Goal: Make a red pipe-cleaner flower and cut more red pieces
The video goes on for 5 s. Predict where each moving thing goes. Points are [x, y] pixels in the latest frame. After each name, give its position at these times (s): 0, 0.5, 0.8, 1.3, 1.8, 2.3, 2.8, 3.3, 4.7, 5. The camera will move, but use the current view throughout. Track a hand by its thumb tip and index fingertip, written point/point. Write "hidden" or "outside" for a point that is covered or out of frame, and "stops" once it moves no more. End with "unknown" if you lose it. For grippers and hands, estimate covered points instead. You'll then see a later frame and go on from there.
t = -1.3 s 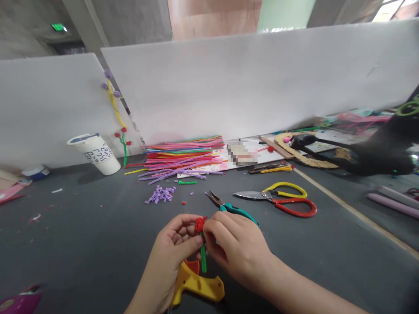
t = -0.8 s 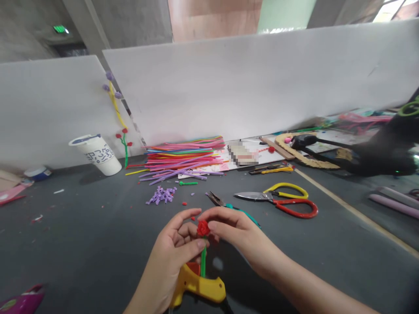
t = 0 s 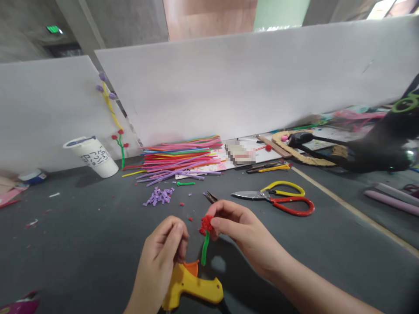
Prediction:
red pipe-cleaner flower with green stem: [207, 227] [201, 231] [196, 232] [198, 233] [198, 234] [195, 231] [199, 234] [197, 233] [176, 216] [160, 209]
yellow hot glue gun: [191, 284] [191, 284] [191, 284] [191, 284] [191, 284] [191, 284] [191, 284] [191, 284] [177, 277] [180, 276]
left hand: [182, 224]/[184, 248] [207, 241]/[201, 220] [199, 240]/[195, 226] [200, 243]/[201, 226] [196, 242]/[204, 232] [193, 238]/[199, 227] [199, 234]/[195, 228] [199, 237]/[196, 224] [177, 219]/[176, 207] [158, 210]/[158, 199]
right hand: [209, 222]/[210, 223] [202, 227]/[203, 226] [209, 234]/[206, 234] [207, 244]/[202, 246] [206, 245]/[202, 249] [207, 242]/[199, 242] [212, 234]/[205, 239] [214, 227]/[208, 232] [188, 310]/[188, 272] [199, 283]/[190, 273]

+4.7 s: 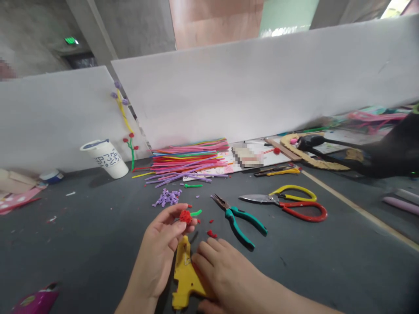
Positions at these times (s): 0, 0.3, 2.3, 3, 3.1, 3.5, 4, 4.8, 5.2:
red pipe-cleaner flower with green stem: [187, 217] [172, 210] [179, 220] [178, 220] [178, 220] [178, 220] [178, 220] [165, 213] [177, 219]
yellow hot glue gun: [187, 277] [189, 277] [232, 249] [232, 250] [231, 249] [232, 249] [232, 249] [216, 242] [196, 273]
left hand: [187, 220]/[186, 208] [169, 211]/[169, 201] [177, 218]/[180, 214] [178, 217]/[180, 214] [177, 217]/[179, 214] [177, 217]/[179, 214] [177, 217]/[179, 214] [163, 211]/[164, 205] [175, 216]/[178, 210]
right hand: [198, 311]/[197, 273] [208, 285]/[199, 274] [225, 253]/[242, 267] [221, 253]/[242, 266] [221, 253]/[242, 267] [219, 253]/[241, 268] [221, 254]/[240, 267] [220, 255]/[221, 258] [211, 244]/[209, 244]

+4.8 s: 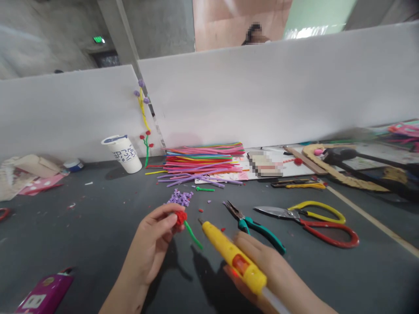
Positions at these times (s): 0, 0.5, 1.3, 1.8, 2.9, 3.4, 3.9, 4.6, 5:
red pipe-cleaner flower with green stem: [181, 218] [193, 225] [215, 244] [221, 249] [222, 251] stops
yellow hot glue gun: [234, 256] [209, 285] stops
small red pipe-cleaner piece: hidden [223, 243] [227, 240] [229, 245] [227, 250] [227, 251] hidden hidden hidden
left hand: [180, 216]/[181, 209] [191, 222]/[194, 216] [213, 240]/[215, 235] [217, 246]/[221, 241] [222, 247]/[223, 243] [223, 250]/[224, 245] stops
right hand: [235, 269]/[236, 273] [223, 255]/[221, 254] [238, 241]/[228, 245] [234, 250]/[233, 247] [231, 252]/[228, 261] [232, 256]/[230, 262] [233, 260]/[227, 258] [235, 261]/[229, 264] [235, 258]/[229, 262]

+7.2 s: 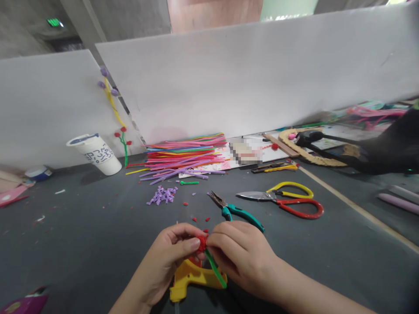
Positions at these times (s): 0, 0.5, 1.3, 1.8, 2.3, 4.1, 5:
red pipe-cleaner flower with green stem: [202, 244] [197, 236] [155, 212] [162, 220] [205, 244] [168, 230] [170, 230]
yellow hot glue gun: [192, 277] [192, 277] [195, 249] [230, 221] [229, 225] hidden [243, 262]
left hand: [203, 241]/[203, 238] [196, 233]/[198, 225] [152, 212]/[155, 202] [163, 223]/[161, 211] [203, 252]/[207, 235] [167, 233]/[169, 215] [166, 228]/[171, 223]
right hand: [212, 247]/[207, 250] [219, 244]/[212, 246] [219, 262]/[201, 249] [220, 242]/[216, 232] [204, 244]/[211, 232] unknown

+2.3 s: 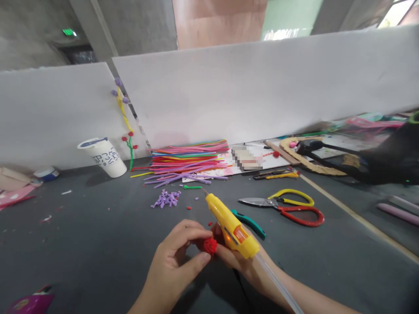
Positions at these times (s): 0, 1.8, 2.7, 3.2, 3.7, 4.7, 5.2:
red pipe-cleaner flower with green stem: [210, 246] [176, 230] stops
yellow hot glue gun: [232, 229] hidden [244, 262] [246, 260] [243, 260] stops
left hand: [208, 253]/[212, 237] [176, 234]/[177, 217] [175, 229]/[179, 225] stops

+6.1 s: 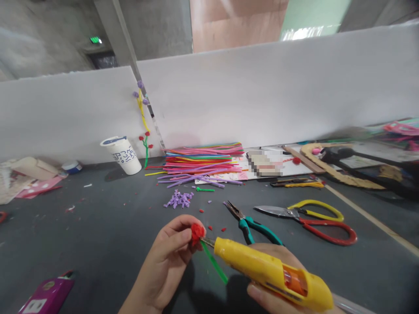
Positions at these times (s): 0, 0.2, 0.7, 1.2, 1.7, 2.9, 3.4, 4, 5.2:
red pipe-cleaner flower with green stem: [197, 233] [197, 233] [196, 234] [169, 214] [194, 227] [210, 240] [218, 248] [223, 256] [222, 250]
yellow hot glue gun: [270, 271] [269, 271] [265, 257] [213, 274] [205, 284] stops
small red pipe-cleaner piece: hidden hidden hidden hidden [223, 244] [231, 247] [236, 255] hidden [230, 250]
left hand: [195, 231]/[198, 227] [195, 231]/[197, 226] [194, 229]/[197, 223] [166, 211]/[169, 207] [191, 225]/[193, 220] [210, 237]/[211, 236] [218, 244]/[219, 243] [224, 251]/[223, 250] [223, 257]/[220, 251]
right hand: [250, 285]/[247, 298] [246, 281]/[246, 291] [251, 274]/[251, 274] [232, 290]/[215, 276] [230, 239]/[226, 241] [233, 242]/[229, 241] [239, 252]/[236, 258] [242, 263]/[232, 270] [238, 251]/[234, 257]

